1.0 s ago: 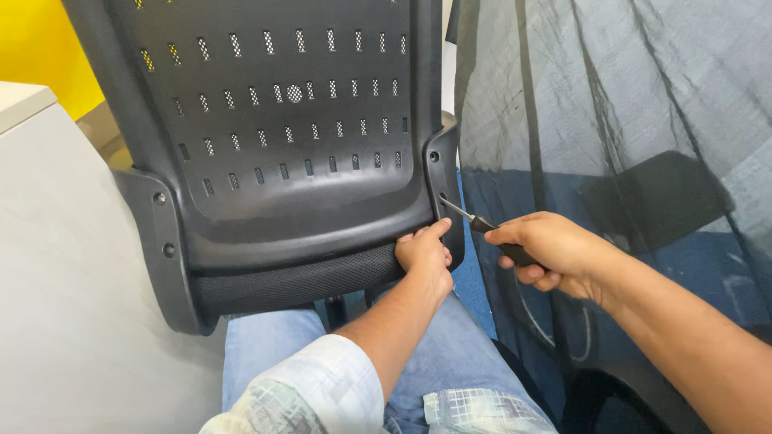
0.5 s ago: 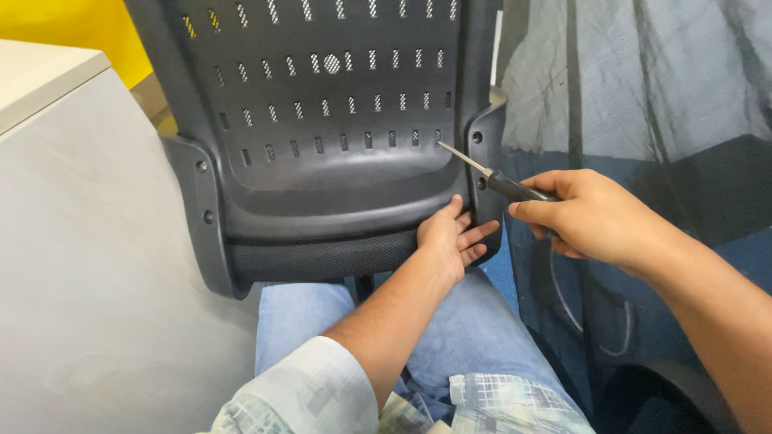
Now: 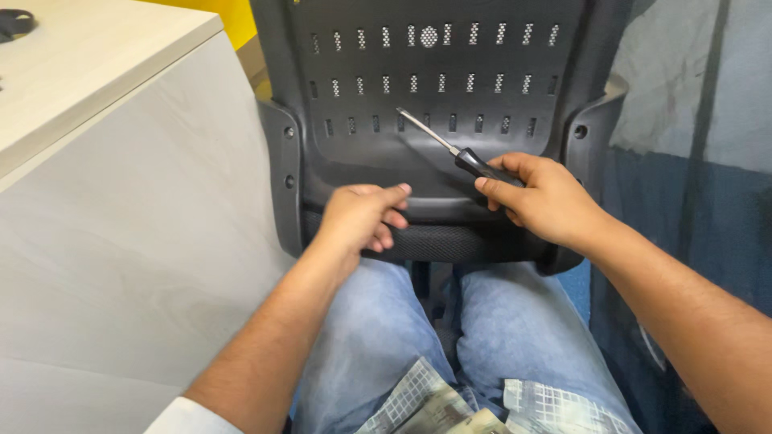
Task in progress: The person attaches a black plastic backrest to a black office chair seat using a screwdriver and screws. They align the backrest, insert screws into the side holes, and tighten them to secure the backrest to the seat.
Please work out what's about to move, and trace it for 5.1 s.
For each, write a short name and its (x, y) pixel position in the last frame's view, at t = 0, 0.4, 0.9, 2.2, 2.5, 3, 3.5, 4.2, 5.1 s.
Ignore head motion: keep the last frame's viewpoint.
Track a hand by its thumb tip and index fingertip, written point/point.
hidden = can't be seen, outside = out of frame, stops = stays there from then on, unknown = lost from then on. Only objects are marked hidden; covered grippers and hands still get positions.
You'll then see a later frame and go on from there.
black-handled screwdriver: (470, 160) (360, 182) (228, 148) (382, 156) (472, 160) (625, 168) (618, 145) (606, 146) (616, 141)
small metal screw: hidden outside hidden (343, 152) (435, 169) (580, 173) (581, 141) (571, 147) (571, 148)
left hand: (406, 189)/(402, 208) (239, 147)/(232, 155) (83, 99)/(73, 97) (343, 138)/(342, 144) (432, 166)/(431, 171) (558, 163)/(565, 147) (529, 122)/(571, 95) (554, 137)/(574, 106) (540, 155)/(574, 102)
right hand: (482, 184)/(481, 186) (348, 187)/(362, 212) (203, 134)/(208, 167) (358, 165)/(355, 169) (440, 176)/(438, 172) (584, 172)/(580, 175) (582, 152)/(584, 149) (570, 154)/(575, 154) (569, 148)/(594, 159)

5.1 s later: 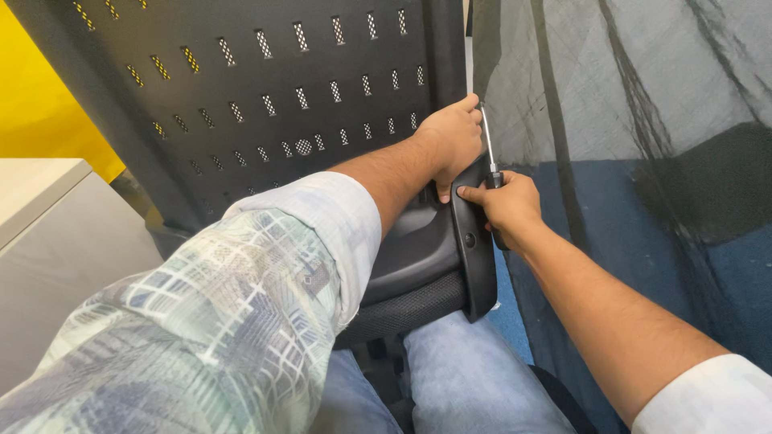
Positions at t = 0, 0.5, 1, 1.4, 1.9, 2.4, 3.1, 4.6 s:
black-handled screwdriver: (495, 178) (497, 205) (511, 247) (506, 249) (514, 242) (516, 235) stops
left hand: (437, 202)/(452, 149) (439, 203)/(457, 145) (445, 204)/(457, 144) (443, 204)/(454, 144) (443, 203)/(453, 145) (440, 202)/(454, 148) (439, 184)/(453, 151) (440, 182)/(457, 147)
right hand: (458, 192)/(482, 198) (481, 212)/(484, 218) (521, 250)/(505, 261) (519, 247)/(512, 269) (523, 264)/(529, 255) (532, 248)/(528, 256) (528, 250)/(528, 254) (527, 245)/(529, 249)

